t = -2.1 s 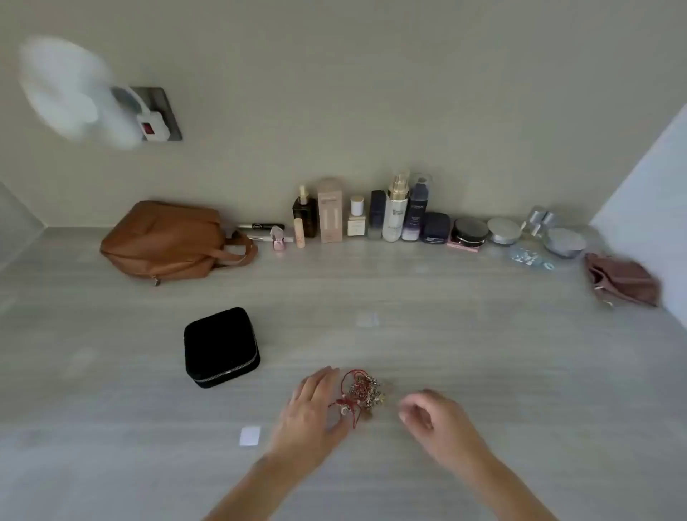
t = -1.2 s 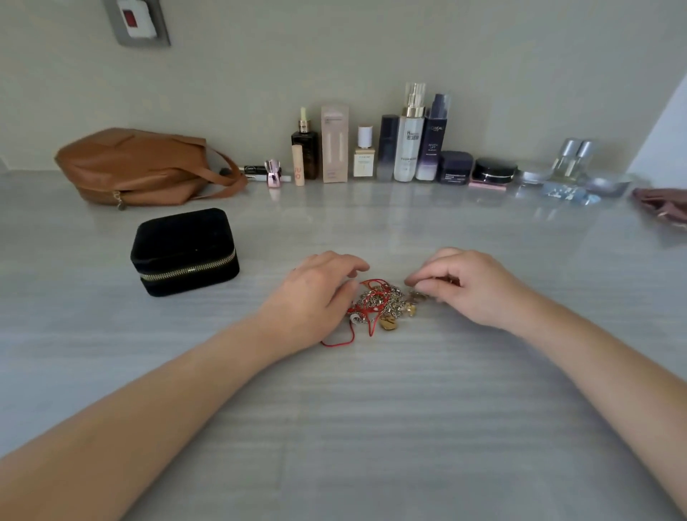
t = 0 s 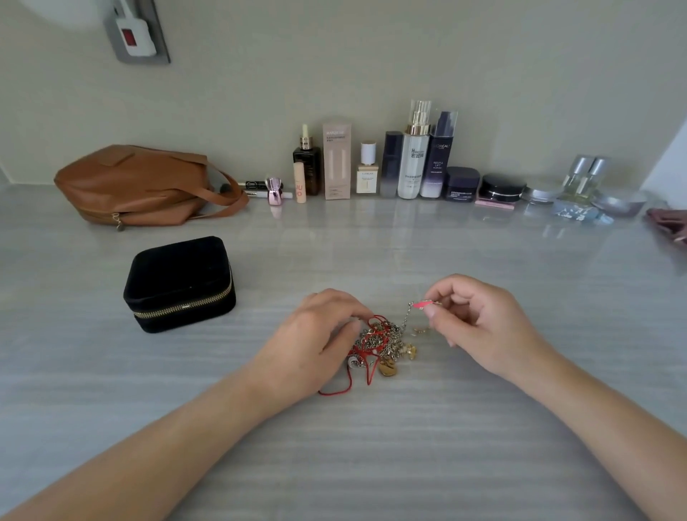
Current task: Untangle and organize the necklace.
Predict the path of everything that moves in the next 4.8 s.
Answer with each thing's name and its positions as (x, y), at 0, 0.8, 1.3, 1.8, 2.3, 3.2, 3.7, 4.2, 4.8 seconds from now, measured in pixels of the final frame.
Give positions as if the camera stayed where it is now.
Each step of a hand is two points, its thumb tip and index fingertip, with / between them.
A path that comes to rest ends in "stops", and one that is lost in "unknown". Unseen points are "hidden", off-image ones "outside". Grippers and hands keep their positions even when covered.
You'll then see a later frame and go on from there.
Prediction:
silver necklace with pink pendant: (404, 320) (401, 239) (389, 261) (391, 211) (393, 175) (393, 259) (396, 292) (400, 293) (392, 294)
left hand: (359, 320)/(374, 316) (397, 253)/(404, 257) (377, 249)/(364, 289) (339, 237)/(337, 264) (316, 220)/(315, 249) (283, 250)/(291, 267) (296, 265)/(285, 271) (303, 270)/(290, 275) (293, 273)/(285, 267)
right hand: (422, 309)/(424, 312) (413, 197)/(407, 206) (441, 205)/(434, 212) (490, 103)/(484, 110) (538, 10)/(529, 7) (513, 223)/(515, 226) (505, 277)/(502, 280) (510, 278)/(505, 280) (507, 276)/(504, 273)

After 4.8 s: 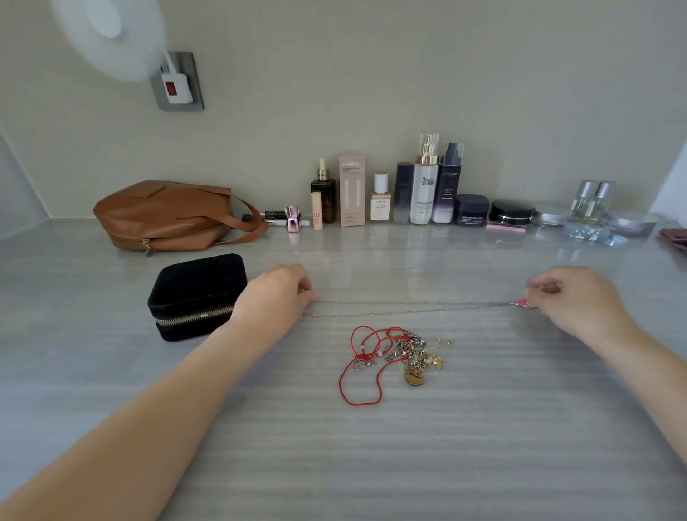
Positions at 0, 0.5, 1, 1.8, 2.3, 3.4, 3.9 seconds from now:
silver necklace with round disc pendant: (408, 349) (408, 349) (408, 349) (417, 349) (413, 324) (405, 313) (384, 285)
red cord necklace: (366, 360) (370, 362) (354, 356) (345, 373) (349, 359) stops
left hand: (314, 289)/(306, 285) (396, 347)/(385, 331) (346, 324)/(358, 326) (374, 336)/(379, 335) (410, 327)/(411, 317) (408, 309)/(421, 317) (394, 254)/(397, 254)
right hand: (526, 291)/(523, 288) (419, 324)/(415, 326) (423, 334)/(414, 329) (426, 320)/(427, 325) (419, 304)/(420, 315) (408, 293)/(407, 290) (401, 216)/(400, 218)

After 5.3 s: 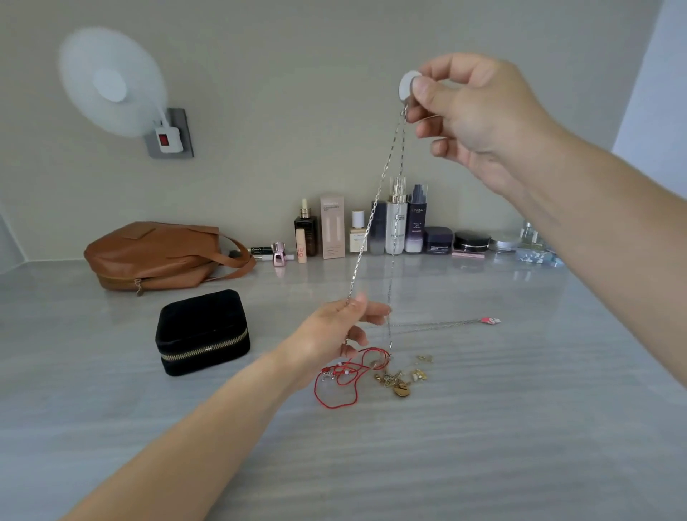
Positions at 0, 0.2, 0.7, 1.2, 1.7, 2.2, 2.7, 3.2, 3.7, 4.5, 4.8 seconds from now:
silver necklace with round disc pendant: (378, 231) (380, 228) (383, 231) (384, 264) (395, 306) (389, 313) (386, 311) stops
gold necklace with black and gold pendant: (398, 385) (398, 385) (398, 385) (398, 385) (398, 385) (398, 385) (398, 385) (398, 385) (398, 385) (394, 384) (399, 349)
left hand: (365, 293)/(393, 314) (373, 299)/(403, 320) (357, 288)/(364, 321) (324, 287)/(335, 308) (328, 307)/(327, 323) (318, 313)/(301, 320) (305, 306)/(299, 310) (312, 322)/(308, 322) (309, 314)/(304, 310) (385, 374)/(392, 369) (402, 365)/(407, 362)
right hand: (414, 82)/(411, 81) (406, 74)/(400, 76) (436, 74)/(428, 74) (479, 228)/(475, 229) (465, 290)/(463, 291) (456, 302)/(457, 302) (460, 298)/(458, 301) (461, 299)/(459, 303) (462, 302)/(459, 300) (392, 398)/(388, 387) (396, 339)/(396, 347)

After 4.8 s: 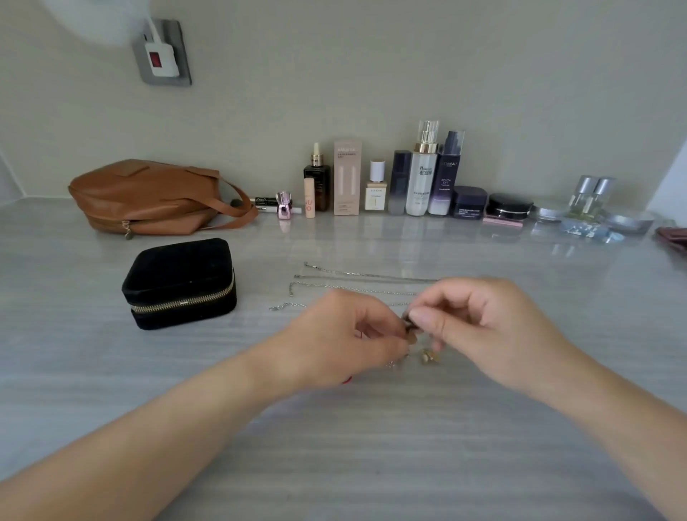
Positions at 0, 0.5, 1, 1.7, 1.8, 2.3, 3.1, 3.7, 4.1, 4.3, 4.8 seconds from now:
gold necklace with black and gold pendant: (409, 325) (417, 310) (418, 297) (399, 219) (398, 213) (390, 165) (397, 142) (404, 270) (396, 317) stops
left hand: (410, 345)/(417, 342) (391, 294)/(408, 310) (384, 273)/(394, 304) (388, 269)/(400, 313) (380, 261)/(396, 298) (366, 260)/(384, 276) (322, 210)/(315, 244) (316, 278)/(319, 296) (304, 298)/(297, 318) (311, 300)/(292, 312) (326, 295)/(303, 291)
right hand: (406, 313)/(405, 323) (419, 297)/(415, 289) (425, 282)/(415, 278) (431, 129)/(426, 128) (441, 105)/(437, 98) (430, 6)/outside (518, 26)/(517, 12) (510, 249)/(515, 250) (488, 309)/(489, 310) (487, 306)/(493, 312) (439, 324)/(444, 327)

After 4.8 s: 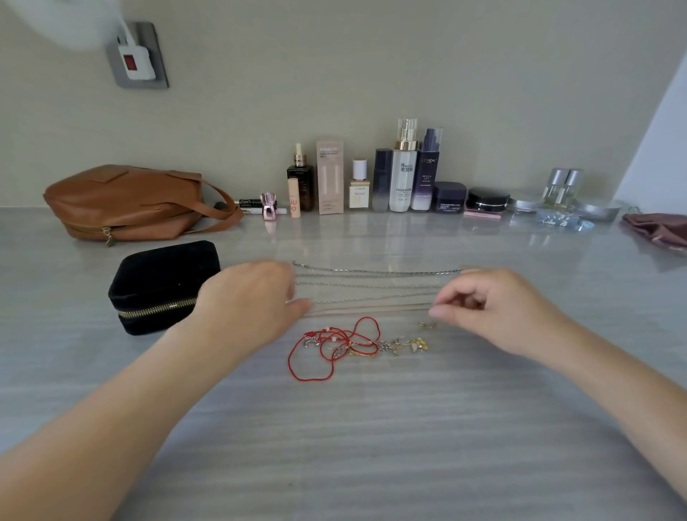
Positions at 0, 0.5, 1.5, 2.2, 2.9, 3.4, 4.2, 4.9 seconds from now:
thin gold necklace with gold and pearl charm: (418, 344) (420, 340) (407, 293) (397, 298) (395, 290) (396, 304) (409, 283) (427, 273)
red cord necklace: (331, 344) (361, 354) (333, 370) (333, 370) (333, 370) (333, 370) (333, 370) (321, 370)
left hand: (315, 291)/(292, 288) (365, 356)/(362, 359) (407, 313)/(399, 319) (395, 302)/(409, 306) (386, 284)/(385, 296) (390, 297)/(386, 311) (387, 286)/(401, 301) (390, 285)/(390, 319)
right hand: (426, 313)/(430, 315) (413, 326)/(411, 339) (409, 300)/(396, 282) (402, 291)/(399, 293) (395, 318)/(385, 307) (412, 273)/(411, 290) (417, 275)/(419, 276) (469, 253)/(459, 252)

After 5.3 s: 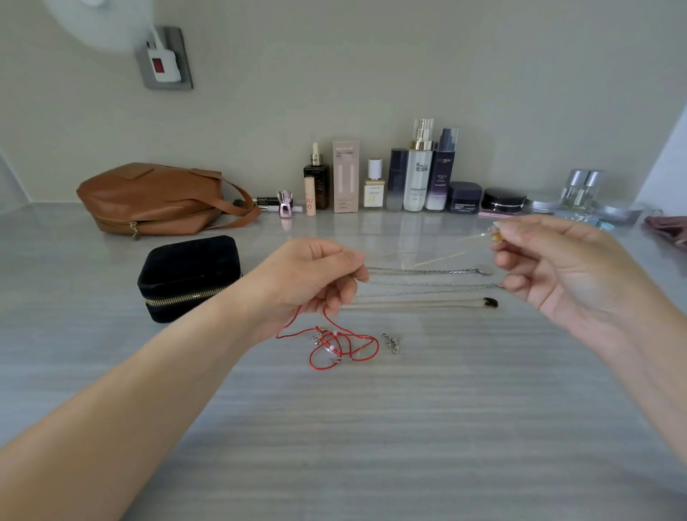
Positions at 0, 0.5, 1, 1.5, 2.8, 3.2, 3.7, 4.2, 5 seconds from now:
thin gold necklace with gold and pearl charm: (435, 256) (445, 249) (396, 168) (391, 160) (453, 317) (441, 348) (424, 335) (421, 341) (438, 333)
red cord necklace: (333, 341) (340, 338) (343, 339) (325, 339) (351, 349) (378, 356) (379, 358) (378, 359) (371, 350)
left hand: (367, 253)/(366, 278) (372, 260)/(376, 277) (370, 246)/(379, 263) (377, 252)/(400, 257) (410, 323)/(407, 325) (415, 350)/(408, 334) (416, 334)/(422, 342) (423, 351)/(416, 348) (405, 323)/(413, 343)
right hand: (494, 229)/(493, 228) (511, 200)/(513, 201) (412, 48)/(416, 50) (389, 25)/(389, 30) (469, 268)/(467, 274) (466, 340)/(480, 343) (419, 347)/(425, 329) (415, 350)/(422, 350) (429, 320)/(433, 329)

